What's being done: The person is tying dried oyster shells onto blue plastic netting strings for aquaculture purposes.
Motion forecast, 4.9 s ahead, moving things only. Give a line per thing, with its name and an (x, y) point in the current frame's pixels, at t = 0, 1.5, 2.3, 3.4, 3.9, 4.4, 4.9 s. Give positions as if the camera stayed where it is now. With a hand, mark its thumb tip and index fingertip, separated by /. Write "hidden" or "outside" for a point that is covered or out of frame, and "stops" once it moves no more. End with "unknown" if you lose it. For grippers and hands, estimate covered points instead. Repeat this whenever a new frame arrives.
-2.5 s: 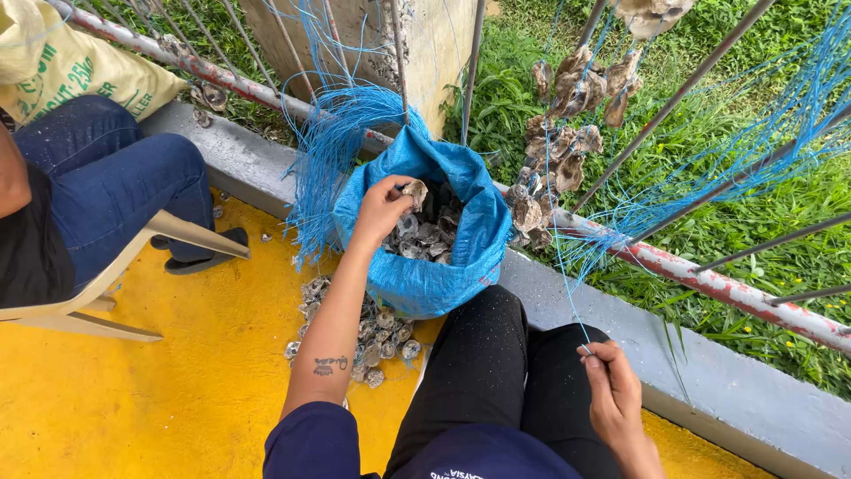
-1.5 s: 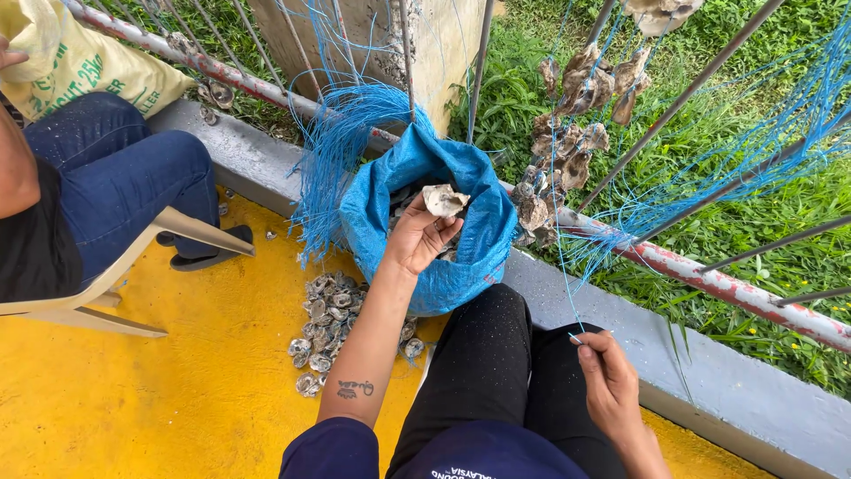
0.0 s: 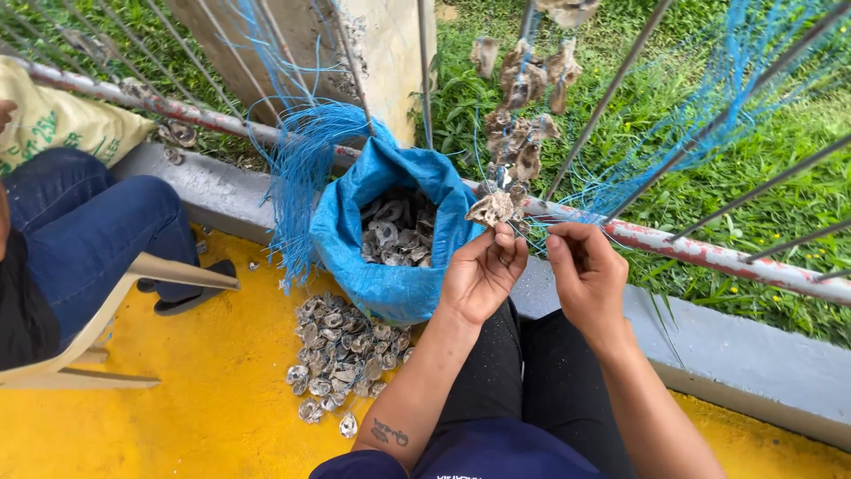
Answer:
cupped cream oyster shell: (491, 209) (541, 252) (523, 267) (471, 166) (466, 158) (474, 156) (465, 190)
blue plastic string: (535, 224) (551, 230) (540, 251) (536, 281) (517, 275) (531, 272) (500, 266)
left hand: (490, 229)/(498, 227) (534, 259)/(528, 243) (542, 278)/(539, 253) (481, 170)/(474, 152) (475, 160)/(470, 143) (482, 160)/(479, 143) (473, 192)/(469, 176)
right hand: (552, 238)/(556, 231) (564, 267)/(575, 235) (548, 269)/(545, 261) (575, 351)/(571, 346) (554, 331)/(548, 327) (569, 324)/(561, 318) (602, 272)/(589, 260)

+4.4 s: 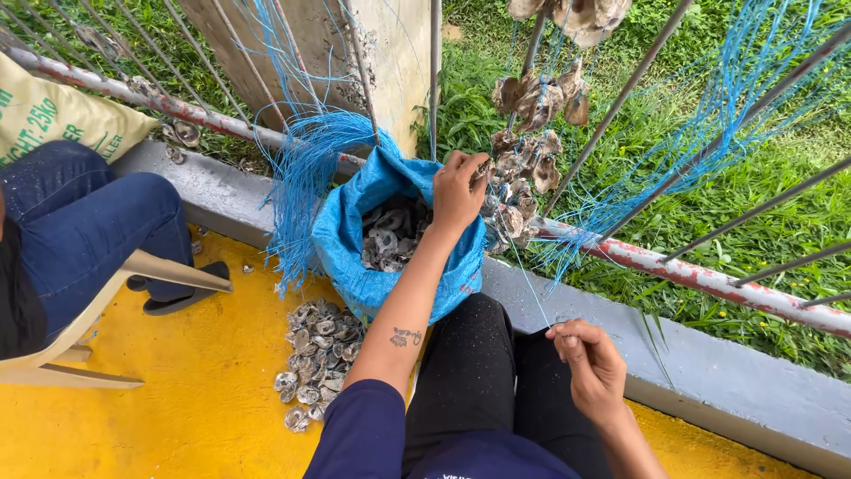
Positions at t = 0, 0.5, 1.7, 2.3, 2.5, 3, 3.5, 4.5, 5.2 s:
cupped cream oyster shell: (480, 170) (471, 204) (484, 244) (490, 244) (490, 246) (496, 251) (498, 250) (499, 237) (499, 234)
blue plastic string: (532, 286) (503, 279) (501, 208) (510, 201) (516, 205) (523, 215) (519, 216) (528, 287) (525, 308)
left hand: (488, 175)/(485, 158) (479, 205)/(476, 190) (493, 249)/(492, 225) (497, 252)/(497, 226) (504, 251)/(501, 226) (508, 252)/(505, 228) (510, 252)/(507, 230) (507, 245)/(502, 225) (518, 235)/(508, 223)
right hand: (567, 339)/(560, 333) (602, 290)/(591, 277) (516, 210)/(497, 190) (546, 215)/(518, 196) (531, 235)/(520, 200) (529, 229)/(524, 207) (527, 231)/(519, 209) (535, 358)/(538, 341) (515, 393)/(515, 390)

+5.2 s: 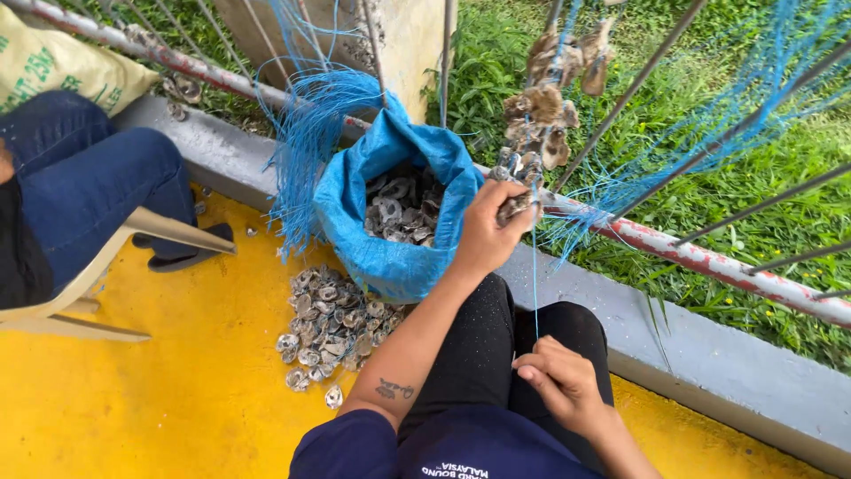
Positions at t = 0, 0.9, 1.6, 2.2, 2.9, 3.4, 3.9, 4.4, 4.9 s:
cupped cream oyster shell: (516, 206) (536, 222) (523, 186) stops
small whitish oyster shell: hidden hidden hidden (408, 202) (447, 197) (506, 214) (515, 220) (528, 222) (523, 234)
blue plastic string: (536, 286) (549, 305) (560, 285) (561, 275) (545, 237) (531, 218) (534, 220) stops
left hand: (534, 210)/(523, 197) (557, 226)/(553, 203) (402, 213)/(407, 205) (409, 197)/(402, 191) (434, 200)/(431, 189) (496, 219)/(486, 201) (505, 224)/(495, 207) (524, 239)/(510, 225) (536, 260)/(535, 244)
right hand: (521, 370)/(520, 367) (525, 362)/(526, 364) (569, 348)/(562, 347) (577, 336)/(570, 334) (541, 265)/(539, 260) (538, 226)/(542, 220) (539, 227)/(544, 222) (535, 242)/(547, 222) (541, 245)/(529, 240)

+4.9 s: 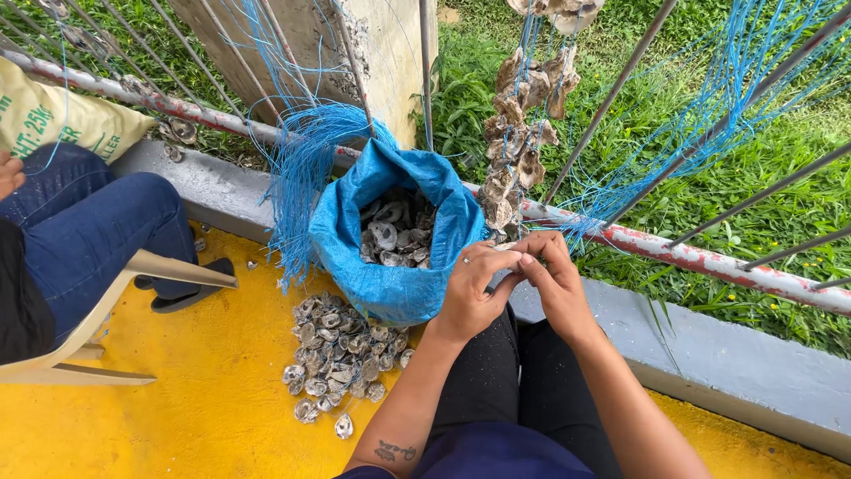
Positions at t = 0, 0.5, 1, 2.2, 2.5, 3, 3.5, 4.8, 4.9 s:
small whitish oyster shell: (507, 250) (530, 283) (532, 283) (521, 284) (513, 268) (506, 261) (501, 268) (493, 261) (492, 260)
blue plastic string: (516, 241) (515, 247) (517, 253) (536, 295) (532, 294) (530, 288) (527, 255) (506, 250) (506, 250)
left hand: (521, 274)/(517, 260) (520, 292)/(525, 276) (510, 278)/(502, 253) (532, 292)/(522, 275) (525, 274)/(511, 260) (519, 272)/(511, 262) (515, 279)/(508, 265) (498, 267)/(496, 255) (498, 269)/(496, 255)
right hand: (525, 259)/(514, 254) (528, 265)/(516, 264) (541, 264)/(538, 272) (551, 313)/(547, 311) (557, 323)/(553, 323) (562, 316)/(557, 314) (546, 255)/(545, 249) (511, 267)/(518, 245) (510, 260)/(522, 250)

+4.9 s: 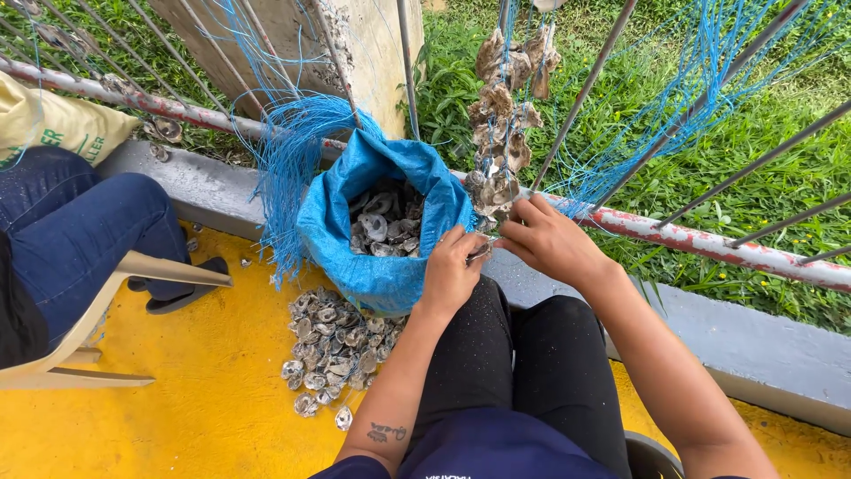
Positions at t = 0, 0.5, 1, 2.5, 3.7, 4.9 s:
small whitish oyster shell: (481, 249) (494, 256) (500, 261) (515, 265) (515, 265) (495, 239)
blue plastic string: (495, 238) (512, 265) (501, 298) (537, 294) (532, 306) (552, 270)
left hand: (488, 258)/(485, 243) (506, 266)/(499, 251) (515, 273)/(506, 261) (533, 279)/(528, 262) (530, 284)/(529, 263) (435, 206)/(431, 206)
right hand: (499, 248)/(510, 237) (521, 284)/(509, 278) (499, 341)/(501, 333) (534, 316)/(553, 315) (526, 325)/(540, 331) (580, 287)/(579, 285)

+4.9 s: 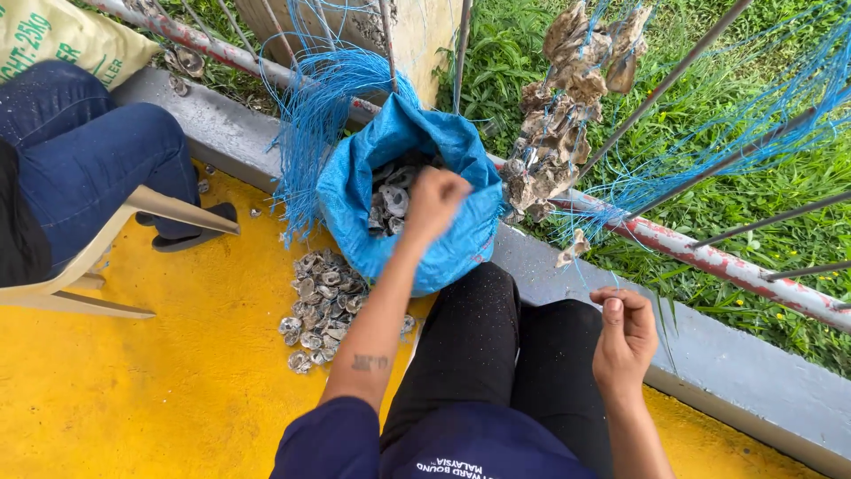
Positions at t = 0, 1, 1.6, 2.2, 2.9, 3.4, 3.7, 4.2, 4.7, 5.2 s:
long tan oyster shell: hidden (409, 187) (457, 157) (478, 193) (537, 239) (547, 252) (545, 255) (551, 262) (541, 275) (513, 323)
blue plastic string: (584, 278) (575, 282) (558, 231) (530, 209) (554, 204) (570, 216) (570, 217) (564, 230) (556, 260) (587, 245)
left hand: (467, 189)/(463, 189) (404, 176)/(401, 173) (449, 143)/(449, 138) (475, 174)/(496, 173) (542, 225)/(539, 210) (539, 245)/(550, 227) (539, 251)/(539, 244) (540, 254)/(546, 256) (533, 267)/(525, 268) (569, 288)/(594, 281)
right hand: (612, 302)/(610, 299) (602, 310)/(598, 306) (571, 247)/(569, 243) (535, 212)/(538, 208) (564, 226)/(552, 219) (568, 242)/(568, 228) (567, 245)/(566, 232) (569, 251)/(564, 243) (534, 279)/(539, 266) (520, 323)/(525, 314)

